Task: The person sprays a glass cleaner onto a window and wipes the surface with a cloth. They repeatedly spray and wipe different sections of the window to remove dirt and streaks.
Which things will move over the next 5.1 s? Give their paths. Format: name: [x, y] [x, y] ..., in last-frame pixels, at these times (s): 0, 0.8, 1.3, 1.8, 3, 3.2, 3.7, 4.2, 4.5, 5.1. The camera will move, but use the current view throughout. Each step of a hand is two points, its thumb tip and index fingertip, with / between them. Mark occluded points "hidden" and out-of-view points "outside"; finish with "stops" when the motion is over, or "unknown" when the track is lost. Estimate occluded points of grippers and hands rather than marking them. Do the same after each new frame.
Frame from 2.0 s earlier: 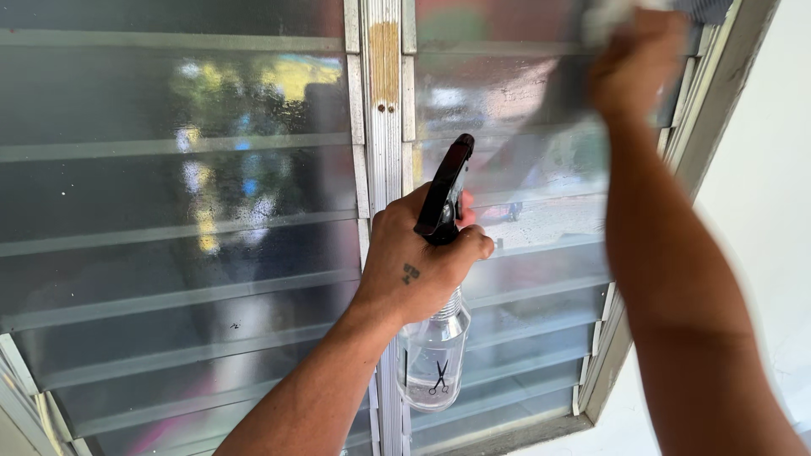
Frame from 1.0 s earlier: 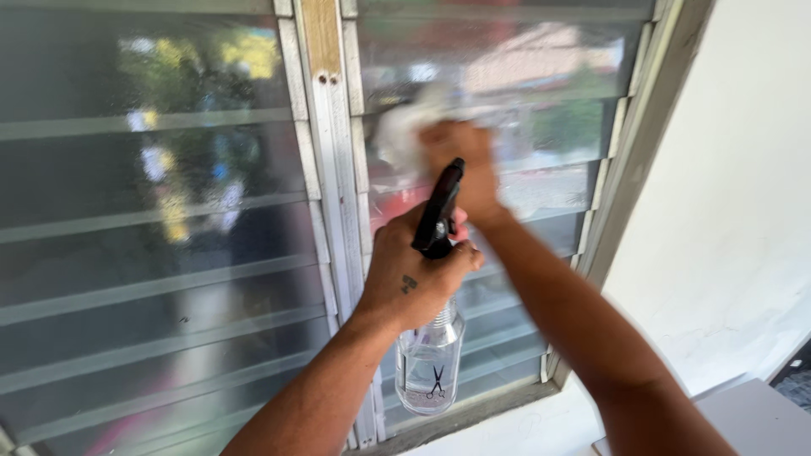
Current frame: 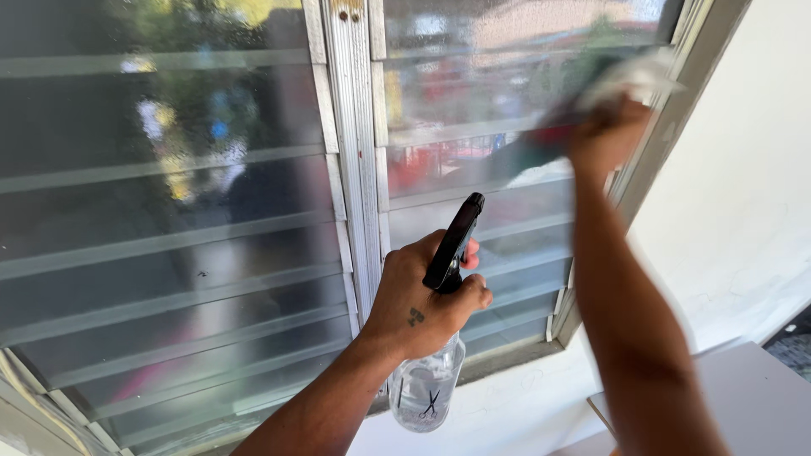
clear spray bottle with black trigger head: [433, 327] [424, 349] [419, 362] [421, 369] [398, 387] [403, 380] [399, 389] [391, 394] [415, 383] [421, 380]
white wipe cloth: [630, 80] [446, 171] [580, 166] [601, 187] [564, 197] [501, 220] [504, 234] [587, 223] [405, 273] [442, 258]
left hand: [477, 281]/[475, 266] [458, 303]/[458, 289] [456, 319]/[454, 308] [462, 333]/[456, 323] [449, 357]/[437, 338] [447, 349]/[438, 332] [443, 355]/[427, 348] [433, 364]/[423, 347] [456, 354]/[447, 336] [460, 352]/[450, 338]
right hand: [603, 110]/[624, 93] [450, 206]/[449, 183] [583, 181]/[573, 183] [588, 198]/[586, 203] [542, 210]/[547, 219] [495, 246]/[502, 238] [499, 255]/[500, 240] [562, 233]/[578, 224] [416, 295]/[419, 287] [461, 278]/[467, 266]

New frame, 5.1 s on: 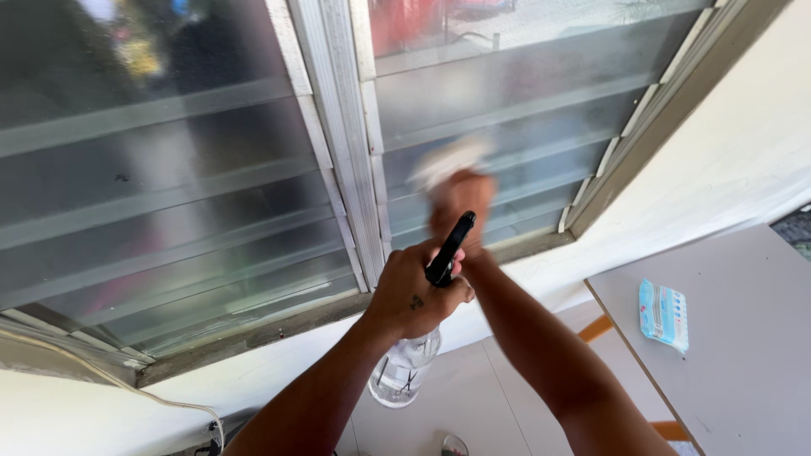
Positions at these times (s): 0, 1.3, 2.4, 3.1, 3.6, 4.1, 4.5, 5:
clear spray bottle with black trigger head: [417, 320] [394, 334] [389, 336] [393, 353] [367, 360] [264, 338] [217, 326] [178, 285]
white wipe cloth: [450, 162] [398, 227] [502, 176] [394, 213] [429, 198] [311, 170] [269, 12] outside
left hand: [466, 291]/[455, 272] [438, 303]/[427, 286] [432, 305]/[418, 290] [430, 321]/[421, 304] [401, 322]/[390, 302] [294, 283]/[281, 260] [267, 263]/[253, 221] [224, 204]/[221, 158]
right hand: [471, 186]/[480, 173] [404, 257]/[410, 248] [473, 198]/[495, 190] [393, 240]/[397, 225] [434, 226]/[435, 210] [314, 217]/[292, 191] [298, 99]/[260, 19] [282, 57]/[261, 22]

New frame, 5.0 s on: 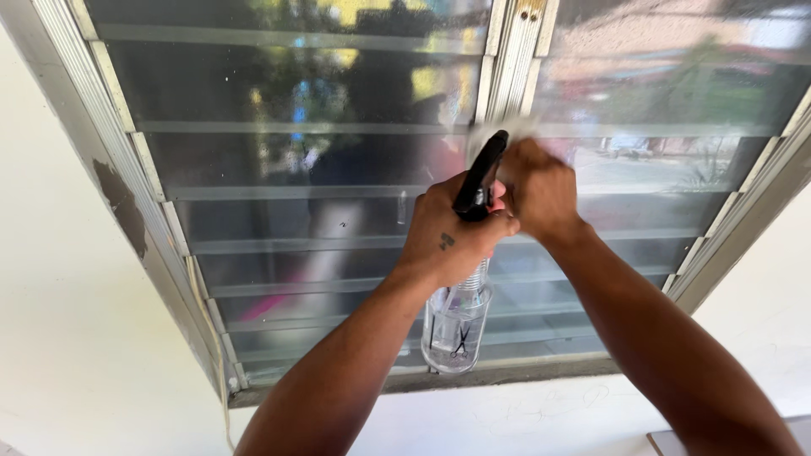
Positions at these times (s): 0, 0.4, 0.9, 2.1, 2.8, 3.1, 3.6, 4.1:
clear spray bottle with black trigger head: [463, 263] [452, 278] [424, 378] [434, 448] [470, 427] [494, 417] [503, 410] [518, 415]
white wipe cloth: [501, 136] [518, 81] [487, 164] [453, 364] [464, 343] [606, 330] [485, 350] [628, 330]
left hand: [513, 225]/[502, 208] [498, 235]/[491, 219] [458, 348]/[453, 335] [468, 419]/[457, 406] [495, 401]/[483, 390] [520, 401]/[509, 391] [527, 388]/[520, 379] [547, 403]/[535, 394]
right hand: [494, 171]/[492, 154] [508, 135]/[514, 101] [498, 197]/[494, 177] [460, 397]/[456, 379] [467, 360]/[467, 354] [589, 341]/[597, 340] [491, 362]/[493, 359] [613, 338]/[645, 331]

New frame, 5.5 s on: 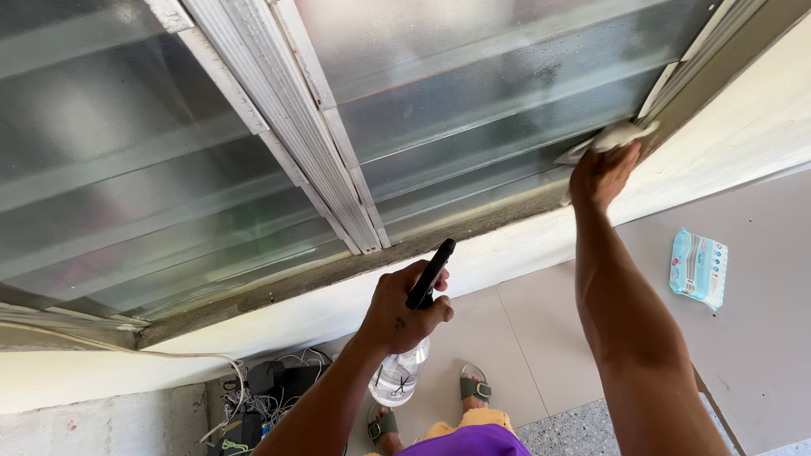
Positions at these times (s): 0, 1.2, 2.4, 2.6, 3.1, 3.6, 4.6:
clear spray bottle with black trigger head: [409, 331] [383, 344] [512, 304] [567, 288] [724, 171] outside [669, 206]
white wipe cloth: [616, 138] [457, 158] outside [694, 106] outside outside outside
left hand: [447, 307]/[442, 282] [418, 310]/[418, 285] [588, 293]/[573, 257] [677, 269]/[651, 236] outside outside outside/[766, 139]
right hand: [596, 145]/[638, 137] [454, 185]/[466, 182] [731, 32]/[783, 1] [677, 125]/[687, 111] outside outside outside

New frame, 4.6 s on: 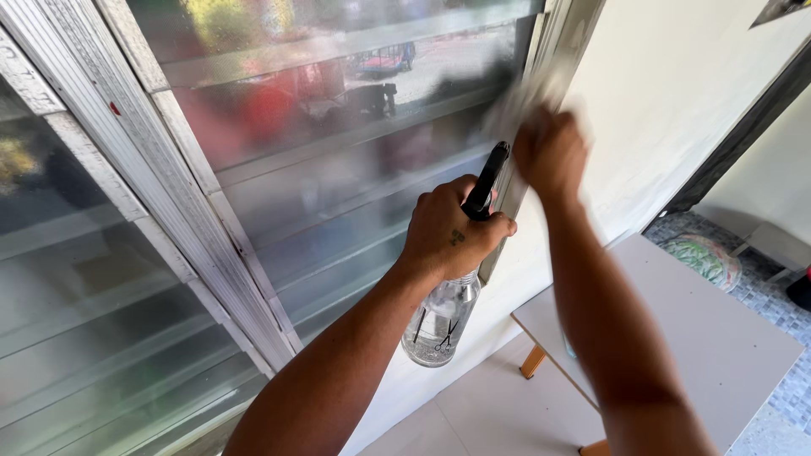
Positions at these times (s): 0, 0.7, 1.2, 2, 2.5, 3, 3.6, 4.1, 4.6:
clear spray bottle with black trigger head: [454, 265] [455, 285] [427, 314] [304, 387] [290, 396] [282, 409] [266, 411] outside outside
white wipe cloth: [530, 100] [543, 52] [501, 163] [430, 129] [488, 138] [442, 174] [352, 224] [237, 366] [92, 421]
left hand: [509, 226]/[488, 212] [508, 250]/[490, 235] [476, 274]/[458, 258] [350, 332]/[340, 312] [340, 344]/[328, 327] [332, 357]/[316, 345] [311, 361]/[295, 339] [264, 439]/[269, 396] outside/[143, 448]
right hand: [525, 132]/[531, 111] [538, 100]/[542, 77] [500, 191]/[500, 183] [418, 161]/[427, 153] [463, 160]/[476, 151] [438, 204]/[441, 184] [351, 248]/[357, 235] [272, 396]/[258, 365] outside/[252, 386]

